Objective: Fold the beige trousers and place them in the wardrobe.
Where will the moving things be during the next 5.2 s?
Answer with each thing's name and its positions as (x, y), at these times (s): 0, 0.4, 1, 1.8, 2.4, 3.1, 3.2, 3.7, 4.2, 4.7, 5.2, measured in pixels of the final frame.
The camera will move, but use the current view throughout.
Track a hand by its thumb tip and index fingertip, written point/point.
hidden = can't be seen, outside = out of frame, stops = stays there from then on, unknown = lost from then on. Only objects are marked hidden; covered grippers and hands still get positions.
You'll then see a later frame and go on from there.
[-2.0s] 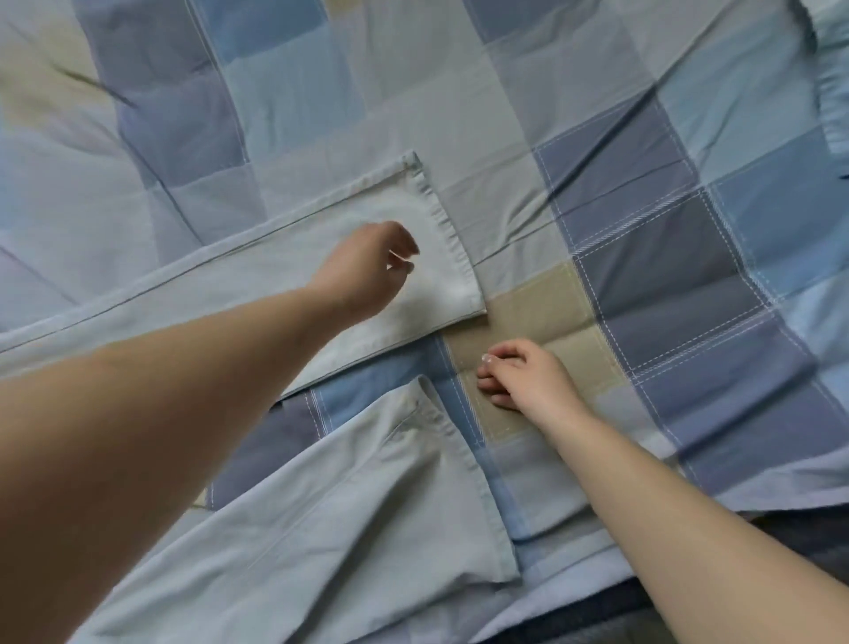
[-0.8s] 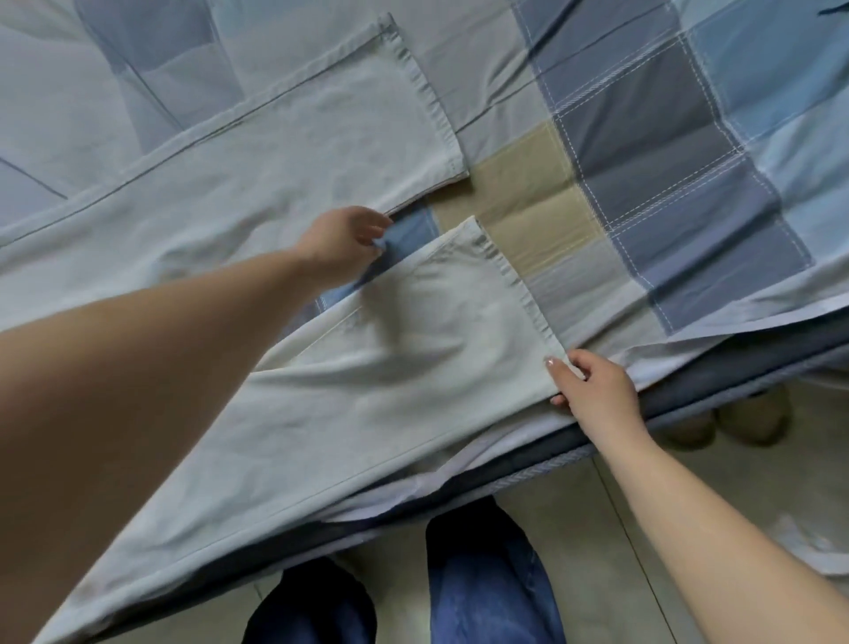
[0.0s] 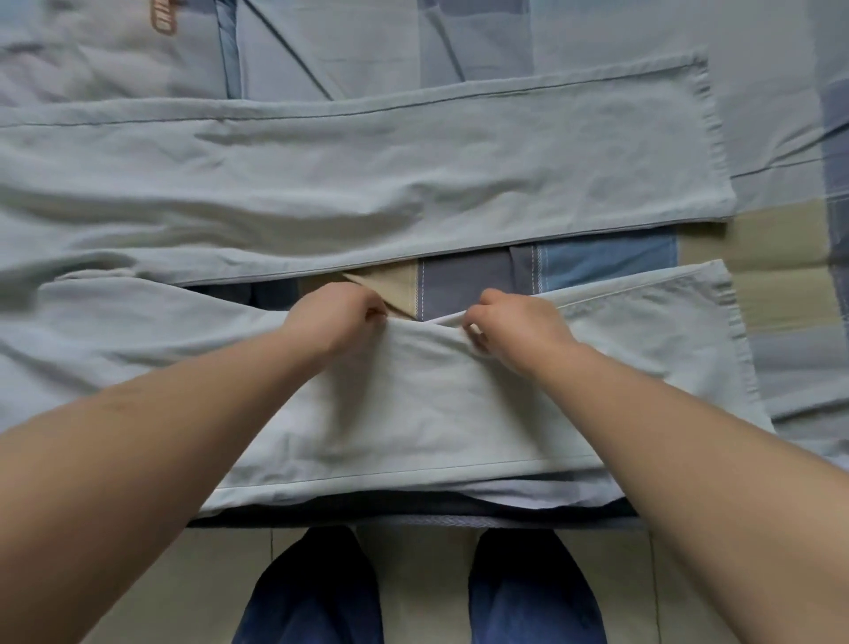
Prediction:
beige trousers: (225, 285) (182, 301) (180, 289) (191, 270) (214, 276) (219, 313) (215, 309) (56, 325) (25, 328) outside outside
left hand: (378, 310)/(385, 310) (372, 349)/(370, 338) (364, 322)/(361, 324) (364, 285)/(368, 287) (347, 278)/(332, 262) outside outside outside outside outside outside
right hand: (485, 332)/(471, 326) (489, 338)/(478, 333) (480, 274)/(479, 269) (483, 276)/(482, 278) (561, 268)/(576, 265) (127, 485)/(114, 487) (69, 510)/(49, 524) (32, 473)/(12, 501) (17, 486)/(8, 501) outside outside

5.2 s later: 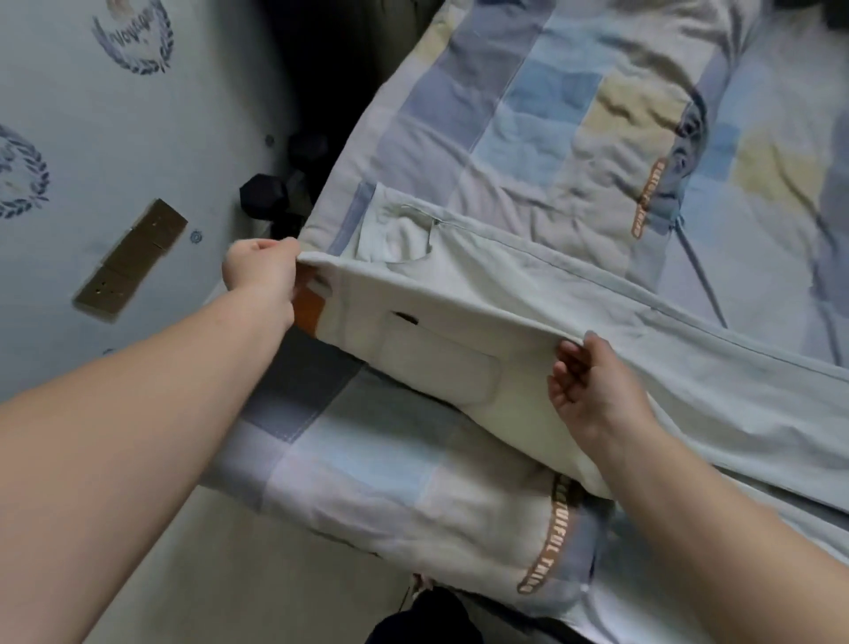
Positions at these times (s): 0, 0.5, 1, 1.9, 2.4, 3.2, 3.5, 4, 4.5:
beige trousers: (677, 378) (586, 347) (686, 319) (812, 428) outside outside outside outside outside
left hand: (295, 242)/(289, 243) (387, 179)/(385, 179) (431, 199)/(420, 173) outside outside outside outside outside outside
right hand: (580, 334)/(567, 341) (578, 250)/(569, 249) (606, 268)/(593, 264) outside outside outside outside outside outside

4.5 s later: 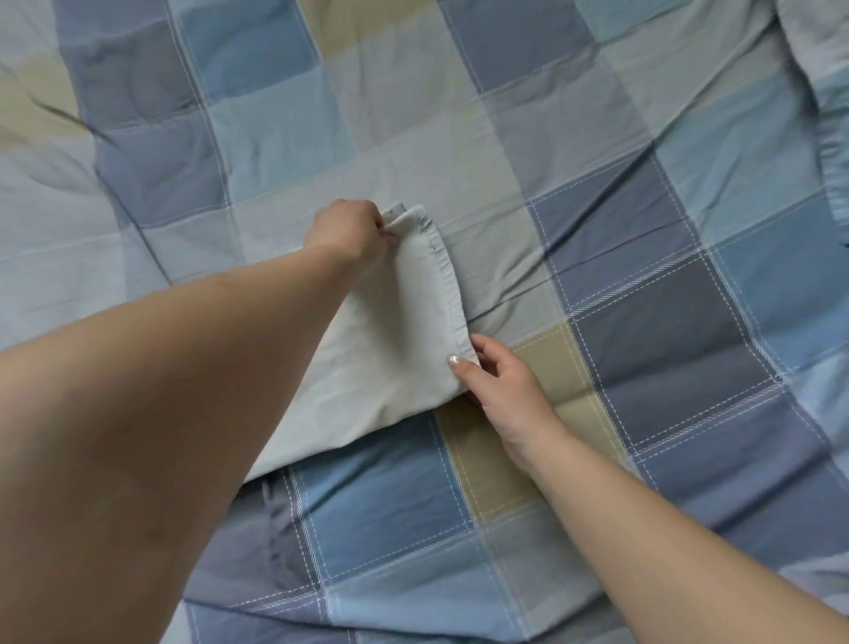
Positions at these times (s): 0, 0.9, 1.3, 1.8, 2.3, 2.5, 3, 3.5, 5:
beige trousers: (358, 365) (416, 390) (313, 423) (251, 433) (247, 444) (238, 427) (243, 419) (73, 474) (259, 448)
left hand: (388, 231)/(379, 224) (537, 185)/(545, 170) (345, 319)/(348, 316) (164, 358)/(171, 354) (192, 429)/(189, 373) (134, 413)/(105, 361) outside outside (456, 529)/(476, 418)
right hand: (446, 359)/(442, 346) (681, 372)/(668, 358) (563, 398)/(565, 349) (292, 336)/(293, 309) (192, 433)/(195, 374) (256, 409)/(288, 342) outside/(20, 449) outside (425, 350)/(404, 297)

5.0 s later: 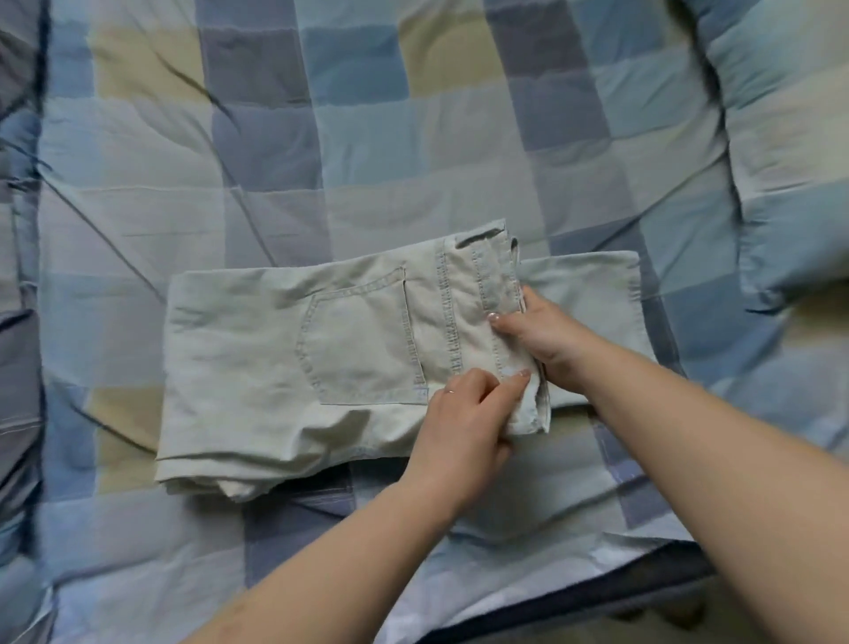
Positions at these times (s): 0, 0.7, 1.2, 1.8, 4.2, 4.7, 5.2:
beige trousers: (365, 365) (475, 343) (479, 345) (474, 344) (598, 333) (571, 355) (513, 448)
left hand: (498, 434)/(523, 365) (606, 439)/(615, 413) (419, 450)/(419, 453) (402, 464)/(405, 471) (541, 289)/(521, 265) (499, 332)/(489, 333) (440, 393)/(403, 337)
right hand: (489, 320)/(479, 283) (671, 312)/(674, 279) (438, 468)/(435, 446) (425, 493)/(430, 471) (620, 429)/(588, 419) (606, 401)/(623, 418) (479, 586)/(502, 630)

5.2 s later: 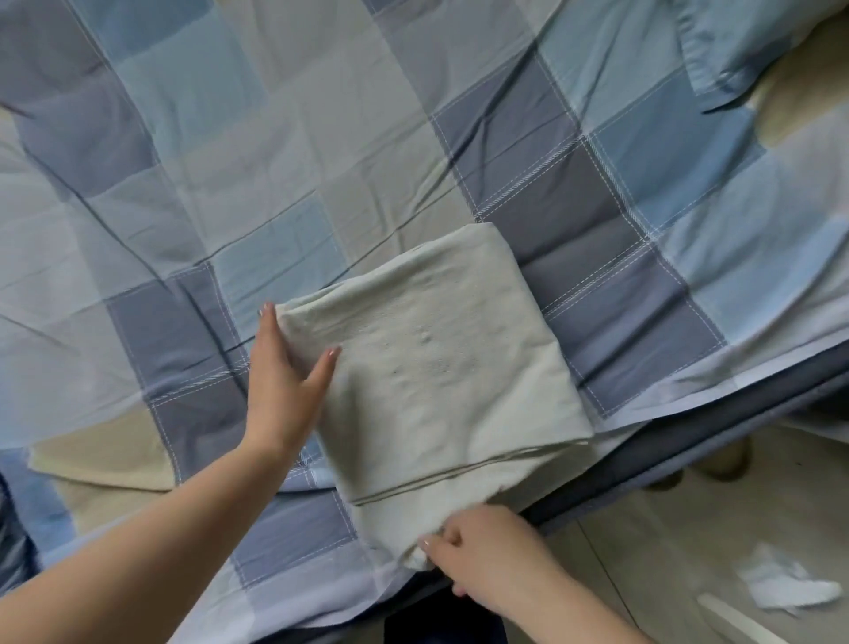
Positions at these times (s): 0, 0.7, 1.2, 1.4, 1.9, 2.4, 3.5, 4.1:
beige trousers: (431, 378) (448, 385) (436, 378) (437, 378) (423, 436) outside hidden hidden
left hand: (336, 347)/(277, 301) (351, 329)/(308, 294) (398, 406)/(347, 353) (345, 396)/(298, 381) (322, 414)/(320, 411) outside/(87, 557) unknown
right hand: (418, 530)/(452, 565) (474, 299)/(497, 241) (496, 361)/(514, 302) (516, 323)/(524, 300) (508, 423)/(502, 413) outside unknown

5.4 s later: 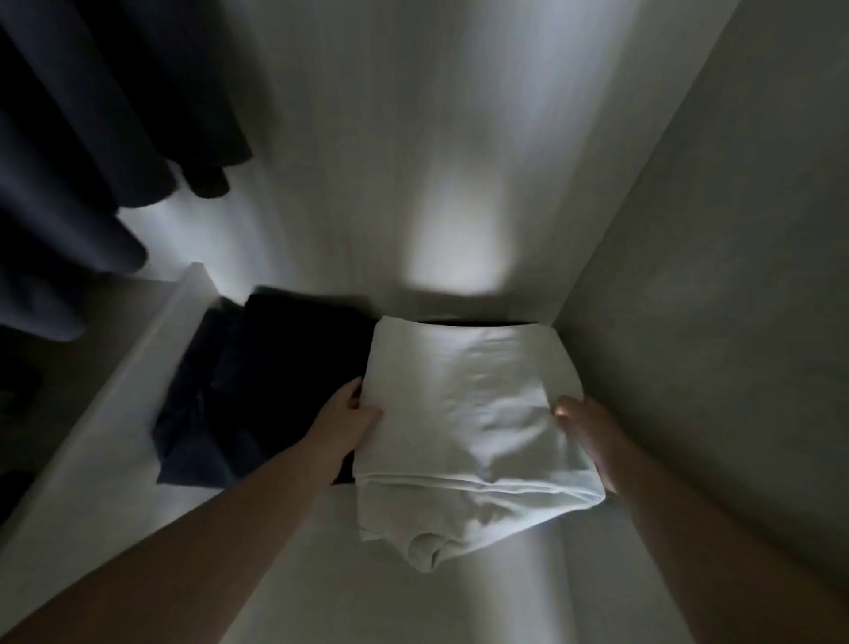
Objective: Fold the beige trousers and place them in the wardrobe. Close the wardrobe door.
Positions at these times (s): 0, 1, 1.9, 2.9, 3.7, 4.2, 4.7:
beige trousers: (467, 425) (481, 410) (467, 319) stops
left hand: (380, 414)/(375, 384) (452, 388)/(425, 352) (388, 415)/(398, 408) unknown
right hand: (553, 407)/(547, 407) (518, 383)/(532, 353) (514, 399)/(493, 387) unknown

